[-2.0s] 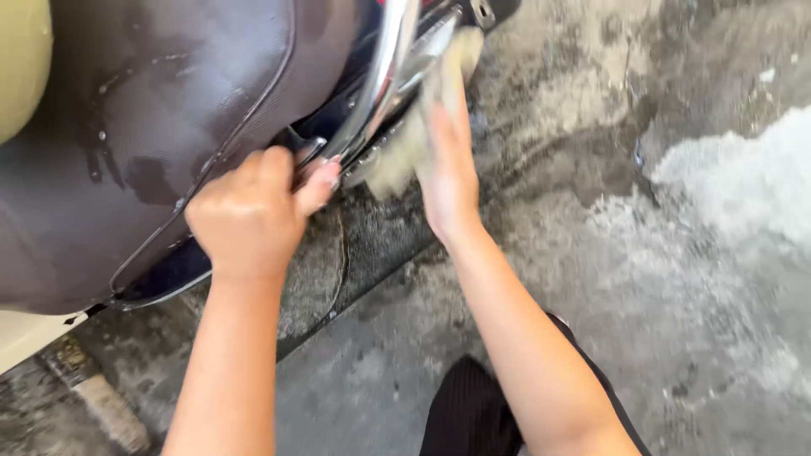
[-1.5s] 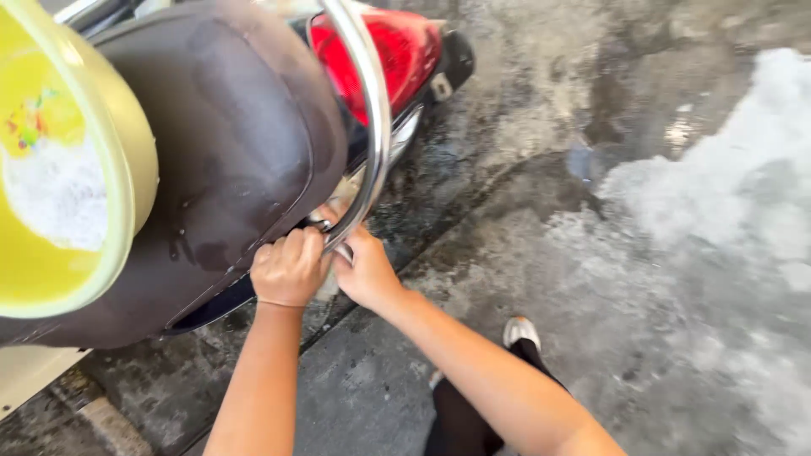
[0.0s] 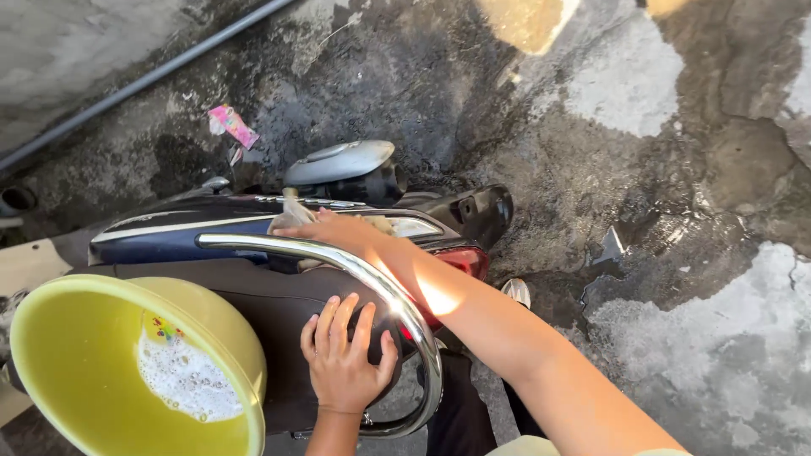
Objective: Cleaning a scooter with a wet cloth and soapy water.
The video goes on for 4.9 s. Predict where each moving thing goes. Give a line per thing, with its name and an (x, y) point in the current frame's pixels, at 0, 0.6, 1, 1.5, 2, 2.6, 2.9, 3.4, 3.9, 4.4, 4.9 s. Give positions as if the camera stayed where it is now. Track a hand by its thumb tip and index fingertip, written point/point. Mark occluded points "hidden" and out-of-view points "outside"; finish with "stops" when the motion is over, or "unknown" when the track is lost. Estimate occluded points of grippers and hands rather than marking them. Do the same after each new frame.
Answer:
beige cleaning cloth: (299, 220) (431, 240) (454, 192) (495, 203) (496, 210) (436, 191) (471, 214) (498, 195) (503, 191) (496, 262) (484, 308)
left hand: (384, 330)/(369, 304) (391, 325)/(380, 299) (386, 335)/(370, 315) (385, 334)/(367, 319) (424, 335)/(369, 288) (432, 281)/(432, 243) (438, 284)/(441, 247) (440, 279)/(441, 251) (442, 294)/(439, 272) (447, 274)/(449, 255) (442, 280)/(444, 263)
right hand: (304, 251)/(288, 237) (439, 273)/(425, 249) (446, 208)/(445, 192) (483, 215)/(494, 199) (496, 228)/(495, 208) (437, 206)/(434, 192) (474, 234)/(468, 216) (502, 213)/(502, 188) (501, 183)/(505, 170) (484, 261)/(479, 257) (489, 295)/(493, 268)

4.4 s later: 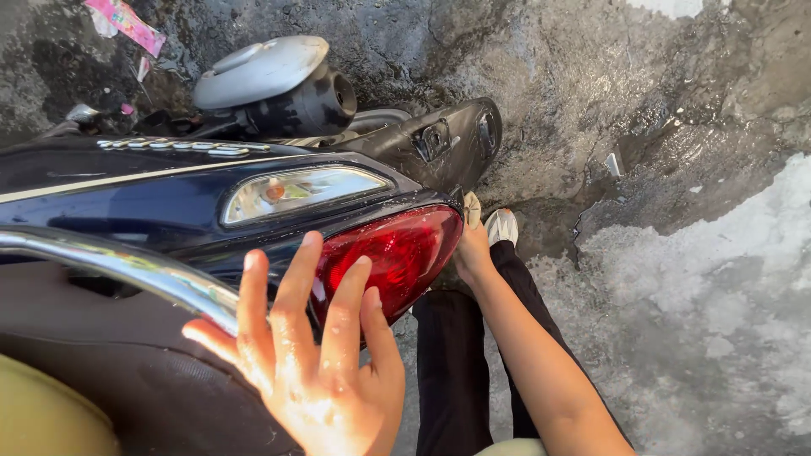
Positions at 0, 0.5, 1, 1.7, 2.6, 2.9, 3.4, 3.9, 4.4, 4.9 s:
beige cleaning cloth: (471, 210) (450, 283) (469, 239) (477, 389) hidden hidden (304, 265) (333, 245) (341, 232) (362, 187)
left hand: (368, 291)/(366, 264) (354, 310)/(355, 284) (347, 330)/(338, 295) outside (354, 390)/(344, 384) (347, 375)/(338, 369) (355, 376)/(348, 369) (363, 372)/(357, 366) (384, 342)/(379, 337) (394, 325)/(389, 321)
right hand: (455, 209)/(450, 204) (456, 267)/(463, 230) (465, 246)/(467, 204) (471, 388)/(464, 348) (290, 302)/(272, 311) (291, 280)/(282, 274) (319, 274)/(305, 271) (339, 244)/(331, 246) (353, 230)/(337, 232) (354, 185)/(357, 165)

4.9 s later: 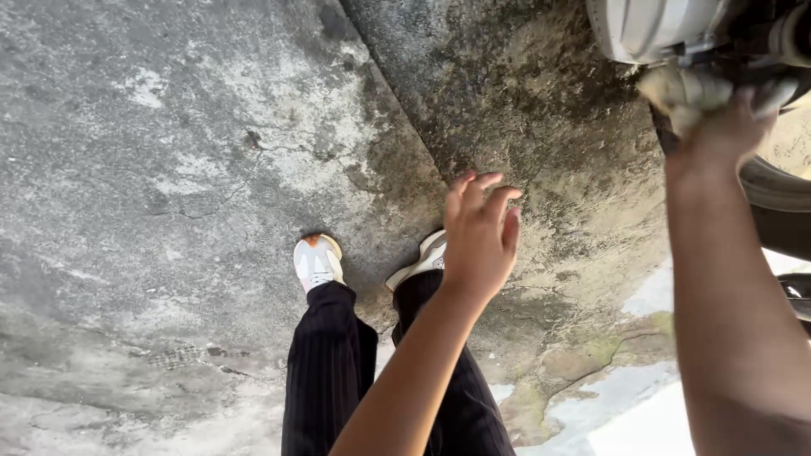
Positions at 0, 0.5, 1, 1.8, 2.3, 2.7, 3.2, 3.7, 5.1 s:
beige cleaning cloth: (697, 95) (732, 151) (753, 98) (621, 11) (576, 86) outside outside outside outside
left hand: (516, 211)/(516, 198) (525, 231)/(529, 213) (503, 224)/(505, 208) (459, 196)/(457, 180) (461, 211)/(457, 190) (472, 230)/(465, 207) (393, 149)/(383, 124) (396, 142)/(388, 118) outside
right hand: (757, 102)/(761, 96) (802, 139)/(790, 117) (810, 108)/(796, 98) (623, 88)/(608, 63) (609, 130)/(596, 114) outside outside outside (788, 339)/(787, 283)

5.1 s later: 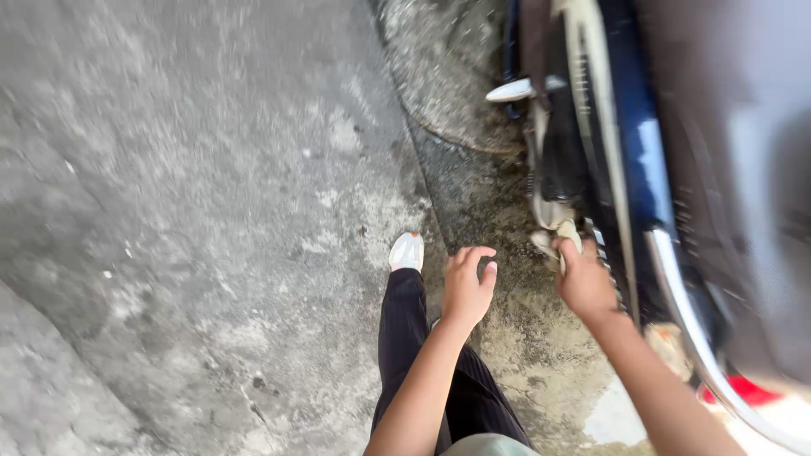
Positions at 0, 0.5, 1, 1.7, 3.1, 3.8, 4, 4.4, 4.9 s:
beige cleaning cloth: (561, 241) (642, 361) outside outside outside outside outside outside outside
left hand: (493, 265)/(491, 252) (643, 374)/(620, 322) outside outside outside outside outside outside outside
right hand: (560, 267)/(558, 251) (650, 392)/(673, 358) outside outside outside outside outside outside outside

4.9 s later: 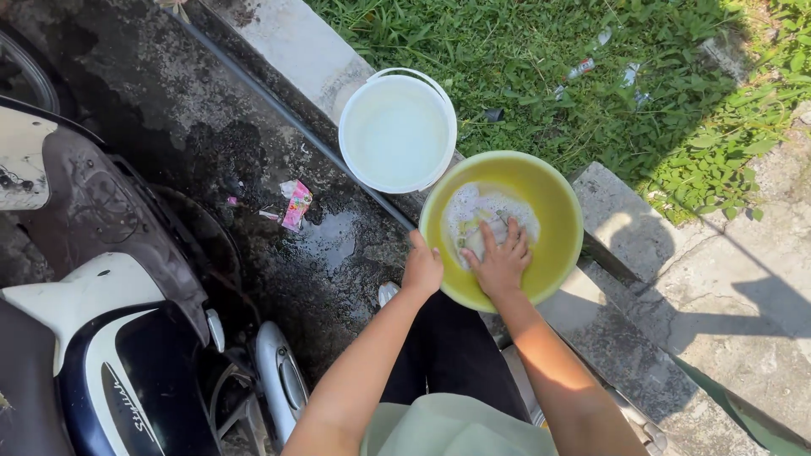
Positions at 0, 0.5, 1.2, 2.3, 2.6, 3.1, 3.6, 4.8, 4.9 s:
beige cleaning cloth: (492, 237) (478, 225) (538, 226) (233, 344) (198, 258) (219, 267) (265, 301) (210, 222) (245, 216)
left hand: (434, 248)/(420, 236) (439, 250)/(420, 235) (418, 246)/(409, 242) outside outside outside (42, 450)/outside (40, 428)/outside (42, 427)/outside
right hand: (462, 252)/(483, 220) (465, 226)/(473, 205) (521, 221)/(519, 201) outside/(72, 455) (81, 389)/(64, 372) (85, 382)/(79, 364) (96, 382)/(85, 363) (123, 273)/(105, 266) (157, 271)/(146, 258)

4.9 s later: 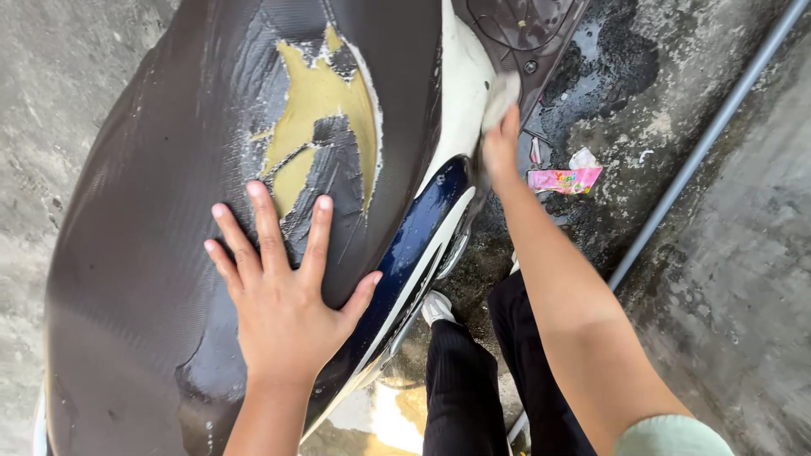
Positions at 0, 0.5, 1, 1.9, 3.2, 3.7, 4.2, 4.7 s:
beige cleaning cloth: (501, 99) (420, 274) outside (436, 225) hidden (271, 447) outside (395, 285)
left hand: (375, 274)/(326, 196) (374, 281)/(326, 201) (374, 276)/(326, 198) (367, 282)/(319, 204) outside outside outside outside
right hand: (492, 122)/(501, 94) (419, 290)/(436, 258) outside (436, 251)/(450, 214) outside (291, 452)/outside (278, 452)/outside (387, 314)/(401, 292)

